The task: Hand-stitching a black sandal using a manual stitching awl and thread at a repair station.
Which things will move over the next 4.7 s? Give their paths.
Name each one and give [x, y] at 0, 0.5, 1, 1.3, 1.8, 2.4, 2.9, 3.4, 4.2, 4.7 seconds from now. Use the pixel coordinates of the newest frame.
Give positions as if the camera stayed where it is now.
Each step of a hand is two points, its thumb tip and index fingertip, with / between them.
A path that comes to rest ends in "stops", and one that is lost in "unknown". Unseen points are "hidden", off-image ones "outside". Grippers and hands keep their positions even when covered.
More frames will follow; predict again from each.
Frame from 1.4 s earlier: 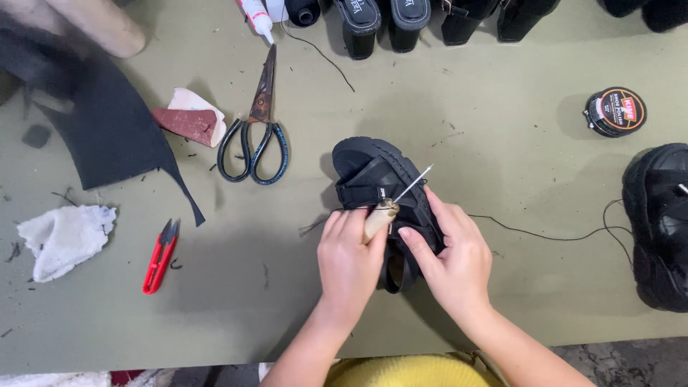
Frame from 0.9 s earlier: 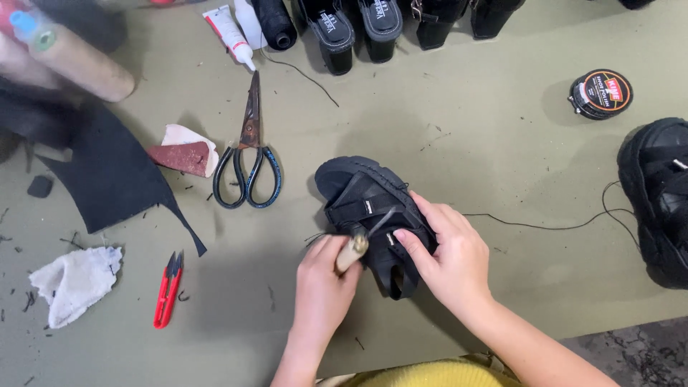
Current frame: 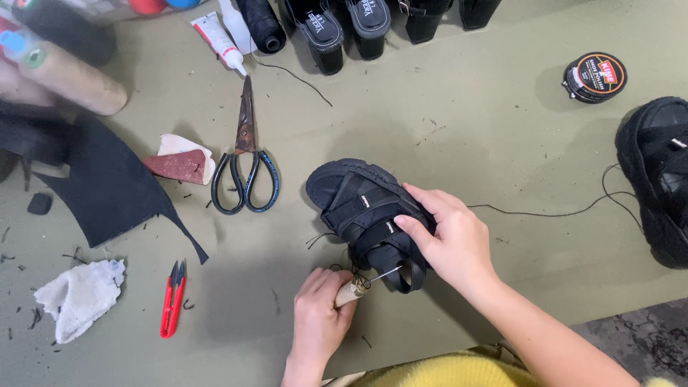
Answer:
black strappy sandal: [371, 220] [370, 225] [368, 223] [375, 212] [367, 223] [359, 251] [369, 251] [372, 247] [351, 245] [354, 247]
wooden-handled stitching awl: [358, 287] [337, 325] [310, 370] [343, 332] [215, 312] [251, 210] [254, 206] [254, 202] [253, 198] [259, 195]
long black stitching thread: [559, 215] [566, 214] [557, 215] [564, 215] [556, 216] [526, 208] [468, 232] [510, 286] stops
left hand: [348, 286]/[350, 284] [335, 316]/[334, 309] [353, 337]/[341, 348] [363, 312]/[368, 323] [260, 298]/[268, 283] [287, 227]/[307, 215] [291, 219]/[304, 207] [289, 213]/[305, 198] [290, 209]/[305, 198] [293, 205]/[308, 196]
right hand: [403, 217]/[405, 188] [398, 227]/[405, 198] [395, 228]/[408, 199] [407, 212]/[414, 186] [393, 232]/[401, 203] [394, 252]/[389, 234] [490, 236]/[511, 248] unknown

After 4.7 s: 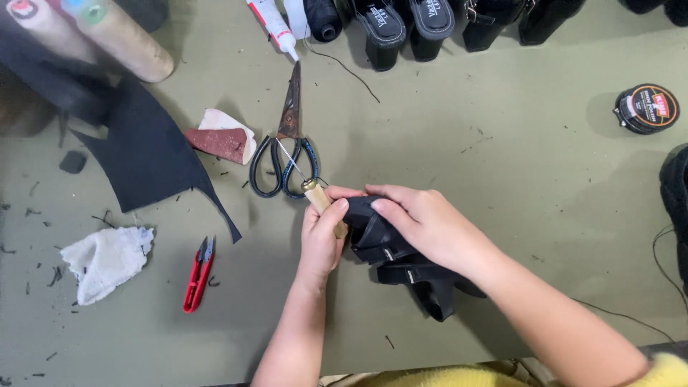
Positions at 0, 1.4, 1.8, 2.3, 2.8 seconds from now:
black strappy sandal: [406, 253] [419, 236] stops
long black stitching thread: [618, 315] [657, 241] [540, 271] [552, 288] [552, 324]
left hand: [345, 202]/[359, 194] [347, 191]/[355, 179] stops
right hand: [381, 200]/[368, 194] [434, 218]/[438, 220] [460, 211]/[465, 220] [602, 319]/[574, 300] [569, 291]/[552, 264]

